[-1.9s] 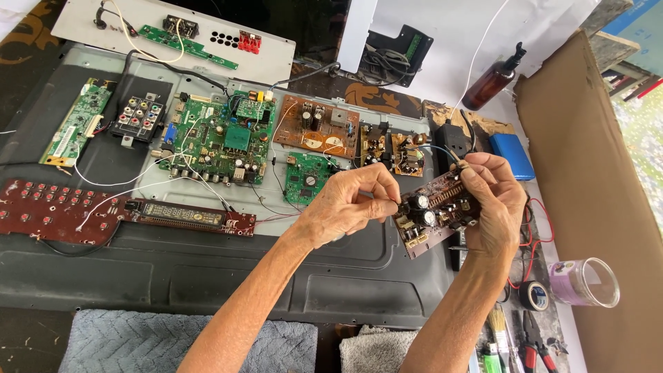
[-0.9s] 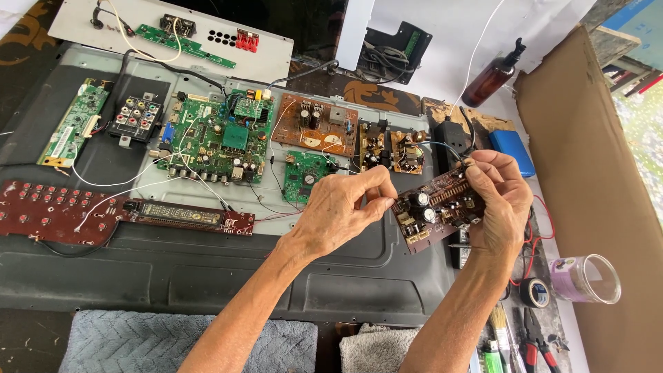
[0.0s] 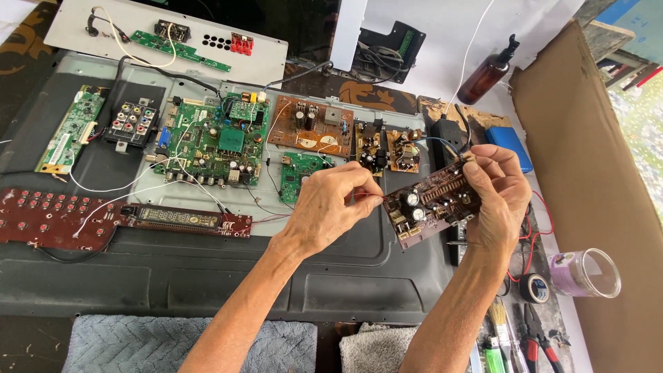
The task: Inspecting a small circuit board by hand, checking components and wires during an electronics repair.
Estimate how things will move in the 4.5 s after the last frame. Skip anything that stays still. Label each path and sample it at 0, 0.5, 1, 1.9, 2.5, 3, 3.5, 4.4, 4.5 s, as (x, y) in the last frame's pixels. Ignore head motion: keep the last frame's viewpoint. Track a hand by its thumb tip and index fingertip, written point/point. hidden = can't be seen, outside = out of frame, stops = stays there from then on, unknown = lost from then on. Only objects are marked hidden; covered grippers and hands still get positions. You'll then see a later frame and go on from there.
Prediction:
small dark brown circuit board with capacitors: (431, 204) (428, 201) (403, 191) (402, 191) (395, 203) (384, 198) (383, 203) stops
left hand: (377, 199)/(377, 202) (370, 198)/(369, 200) (352, 172)/(353, 179) (368, 180)/(367, 180) (371, 191)/(371, 192) (365, 184)/(368, 183) (369, 177)/(369, 180) stops
right hand: (465, 163)/(477, 151) (470, 159)/(482, 149) (437, 174)/(450, 157) (434, 179)/(443, 163) (416, 185)/(419, 173) (362, 193)/(381, 181) (375, 181)/(375, 186) (381, 178)/(379, 180) (380, 178)/(378, 180)

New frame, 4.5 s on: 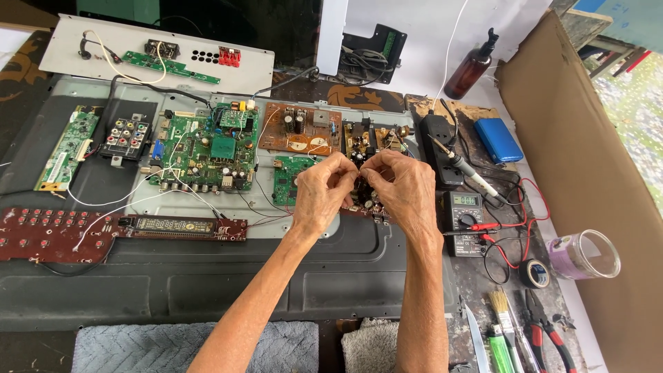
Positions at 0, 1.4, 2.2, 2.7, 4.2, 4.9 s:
small dark brown circuit board with capacitors: (373, 197) (372, 194) (371, 190) (370, 186) (370, 180) (369, 180)
left hand: (354, 174)/(359, 178) (351, 170)/(351, 175) (342, 173)/(348, 165) (342, 169)/(341, 173) (333, 162)/(344, 157) (338, 163)/(342, 161)
right hand: (366, 172)/(364, 174) (382, 177)/(373, 169) (379, 182)/(378, 179) (377, 179)/(377, 173) (380, 172)/(375, 166) (378, 173)/(371, 167)

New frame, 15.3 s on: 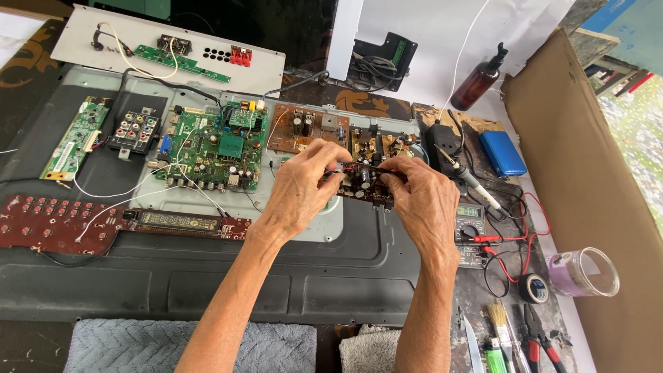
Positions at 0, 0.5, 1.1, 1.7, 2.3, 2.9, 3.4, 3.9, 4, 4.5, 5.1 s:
left hand: (339, 176)/(350, 161) (340, 170)/(344, 174) (339, 177)/(338, 180) (343, 179)/(345, 175) (343, 170)/(345, 167) (347, 175)/(352, 172) (333, 169)/(337, 171) (337, 174)/(346, 175) stops

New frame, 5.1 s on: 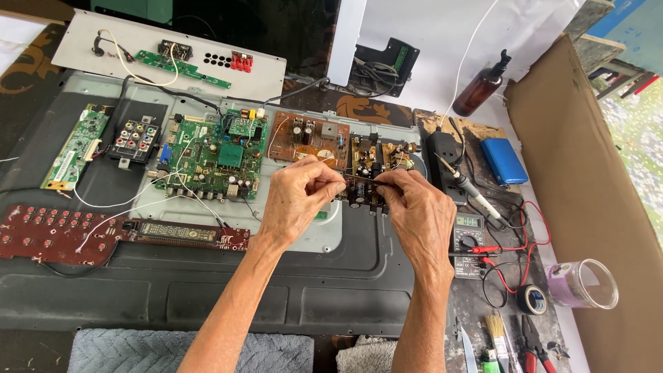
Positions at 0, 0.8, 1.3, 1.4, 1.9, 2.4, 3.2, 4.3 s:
left hand: (341, 186)/(342, 187) (336, 183)/(335, 186) (335, 179)/(338, 181) (335, 179)/(339, 180) (340, 185)/(342, 180) (337, 176)/(346, 173) (339, 179)/(342, 180) (338, 184)/(339, 184)

